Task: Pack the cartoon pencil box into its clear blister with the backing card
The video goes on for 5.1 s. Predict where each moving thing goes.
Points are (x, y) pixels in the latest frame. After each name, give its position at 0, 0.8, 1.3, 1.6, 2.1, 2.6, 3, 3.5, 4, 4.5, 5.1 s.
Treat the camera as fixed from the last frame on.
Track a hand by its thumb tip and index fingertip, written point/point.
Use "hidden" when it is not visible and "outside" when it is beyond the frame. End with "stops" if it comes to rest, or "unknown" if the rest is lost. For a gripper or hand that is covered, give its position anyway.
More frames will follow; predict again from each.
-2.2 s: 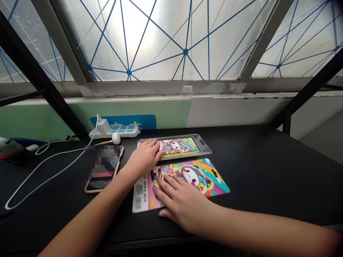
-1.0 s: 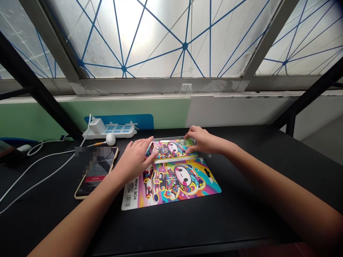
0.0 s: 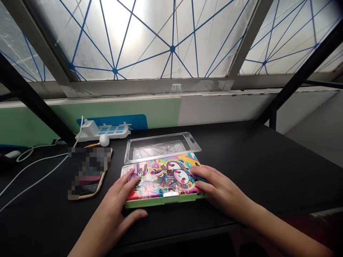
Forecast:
green cartoon pencil box: (165, 183) (172, 183) (170, 180) (173, 181) (167, 183) (165, 184) (159, 182) (166, 181) (164, 182) (166, 144) (161, 142)
left hand: (140, 203)/(141, 178) (138, 203)/(125, 166) (136, 197)/(135, 179) (138, 199)/(138, 182) (135, 192)/(132, 171) (140, 203)/(127, 165) (122, 195)/(131, 170) (134, 192)/(130, 169) (133, 194)/(125, 166) (143, 153)/(134, 132) (142, 148)/(137, 136)
right hand: (202, 188)/(193, 186) (195, 146)/(195, 152) (206, 195)/(197, 168) (204, 175)/(200, 163) (178, 176)/(177, 167) (164, 170)/(167, 170) (169, 194)/(172, 186) (204, 199)/(196, 160) (201, 185)/(195, 161) (192, 159)/(189, 133) (180, 149)/(178, 133)

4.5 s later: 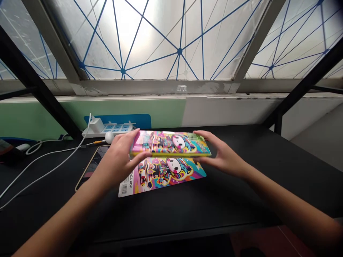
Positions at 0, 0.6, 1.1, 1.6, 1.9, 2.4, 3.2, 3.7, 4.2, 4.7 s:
green cartoon pencil box: (170, 143) (164, 142) (162, 144) (158, 144) (156, 144) (155, 148) (157, 153) (157, 154) (157, 153) (167, 159)
clear plastic blister: hidden hidden (165, 141) (161, 143) (160, 144) (158, 147) (159, 154) (160, 154) (160, 154) (170, 159)
colorful printed backing card: (163, 173) (163, 173) (162, 173) (171, 176) (171, 180) (190, 175) (215, 156) (218, 155) (222, 154) (218, 160)
left hand: (149, 151)/(140, 131) (146, 147)/(141, 135) (149, 149)/(145, 136) (150, 150)/(147, 144) (151, 151)/(149, 140) (150, 150)/(150, 146) (152, 156)/(151, 149) (153, 156)/(151, 150) (153, 157)/(152, 149) (161, 165)/(164, 154)
right hand: (195, 159)/(194, 134) (184, 149)/(182, 134) (178, 167)/(173, 155) (174, 187)/(170, 171) (173, 168)/(177, 162) (189, 150)/(198, 153) (197, 144)/(199, 147) (195, 142)/(197, 145) (199, 140)/(202, 142) (192, 144)/(195, 148)

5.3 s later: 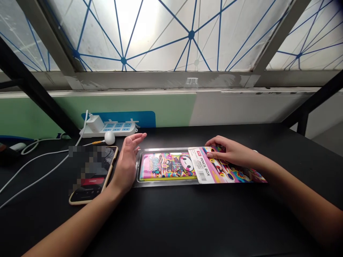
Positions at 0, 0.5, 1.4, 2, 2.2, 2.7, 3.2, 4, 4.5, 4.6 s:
green cartoon pencil box: (173, 166) hidden hidden hidden (172, 144) (174, 159) (177, 161) (174, 156) (167, 157) (165, 158)
clear plastic blister: (175, 166) hidden hidden hidden (174, 144) (176, 161) (179, 163) (177, 156) (169, 158) (167, 158)
colorful printed backing card: (227, 165) (180, 166) (179, 168) (179, 157) (176, 157) (177, 176) (182, 179) (177, 163) (174, 157) (175, 157)
left hand: (128, 136)/(143, 135) (129, 137)/(138, 136) (141, 150)/(140, 139) (151, 151)/(153, 142) (149, 151)/(149, 151) (162, 178)/(160, 163) (161, 175)/(165, 151) (157, 161)/(152, 153) (162, 174)/(158, 163) (164, 173)/(163, 154)
right hand: (207, 154)/(206, 148) (149, 157)/(154, 150) (196, 151)/(202, 154) (205, 145)/(212, 145) (204, 149)/(214, 150) (207, 174)/(188, 157) (195, 169)/(190, 152) (198, 160)/(199, 149) (190, 169)/(183, 160) (187, 173)/(177, 158)

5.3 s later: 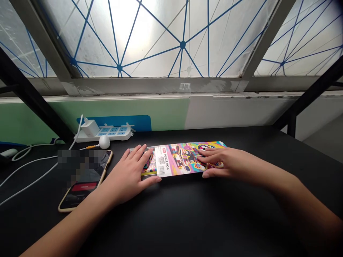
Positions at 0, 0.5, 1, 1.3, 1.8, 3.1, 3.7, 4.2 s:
green cartoon pencil box: (151, 163) (155, 163) (154, 155) (155, 155) (160, 152) stops
clear plastic blister: (152, 164) (155, 163) (156, 156) (156, 157) (163, 153) (166, 153) (162, 155) (162, 155)
colorful printed backing card: (192, 158) (197, 157) (207, 152) (214, 153) (222, 202) (171, 195) (162, 176) (162, 176)
left hand: (158, 177)/(152, 150) (161, 177)/(161, 152) (141, 167)/(145, 150) (143, 168)/(148, 150) (149, 158)/(153, 149) (150, 157)/(154, 148) (151, 156)/(152, 147) (150, 156)/(151, 147)
right hand: (204, 178)/(197, 167) (169, 187)/(162, 160) (194, 163)/(177, 153) (203, 160)/(185, 154) (201, 211)/(173, 195) (150, 198)/(146, 192) (177, 152)/(178, 145) (174, 155)/(180, 146)

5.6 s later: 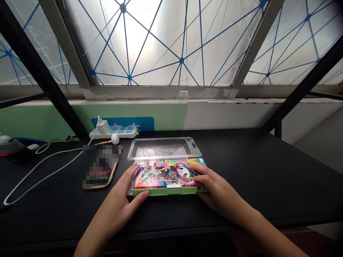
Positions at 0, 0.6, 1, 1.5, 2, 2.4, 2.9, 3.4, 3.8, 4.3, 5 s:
left hand: (145, 190)/(141, 165) (144, 193)/(138, 162) (145, 193)/(135, 162) (144, 189)/(143, 168) (143, 185)/(144, 173) (141, 181)/(139, 174) (139, 177)/(141, 165) (149, 191)/(140, 169) (147, 191)/(144, 172) (133, 189)/(139, 165) (129, 183)/(138, 172)
right hand: (199, 186)/(193, 184) (200, 181)/(193, 170) (203, 160)/(196, 160) (202, 186)/(197, 163) (201, 168)/(199, 162) (195, 163)/(196, 160) (182, 168)/(178, 160) (166, 173)/(166, 165) (167, 166)/(168, 161) (186, 207)/(176, 191) (213, 182)/(206, 179)

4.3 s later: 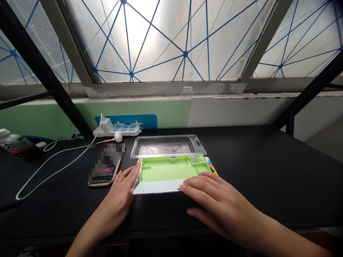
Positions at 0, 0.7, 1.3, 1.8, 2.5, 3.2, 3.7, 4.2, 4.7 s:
green cartoon pencil box: (174, 171) (177, 176) (176, 162) (166, 144) (168, 147) (162, 145) (161, 152) stops
clear plastic blister: (168, 146) (168, 146) (168, 146) (168, 146) (171, 146) (166, 145) (165, 153) stops
colorful printed backing card: (211, 166) (211, 166) (211, 166) (211, 166) (173, 152) (191, 167) (210, 166) (220, 151) (226, 150)
left hand: (137, 188)/(143, 164) (133, 181)/(141, 170) (146, 175)/(144, 155) (150, 152)/(145, 139) (159, 163)/(159, 145) (156, 156)/(154, 142) (156, 155)/(157, 150) (157, 157)/(159, 147) (156, 157)/(161, 148)
right hand: (191, 208)/(181, 192) (219, 181)/(212, 178) (212, 173)/(209, 154) (190, 151)/(188, 139) (188, 191)/(175, 169) (186, 169)/(194, 168) (201, 155)/(211, 160) (204, 142)/(207, 148) (205, 143)/(209, 149)

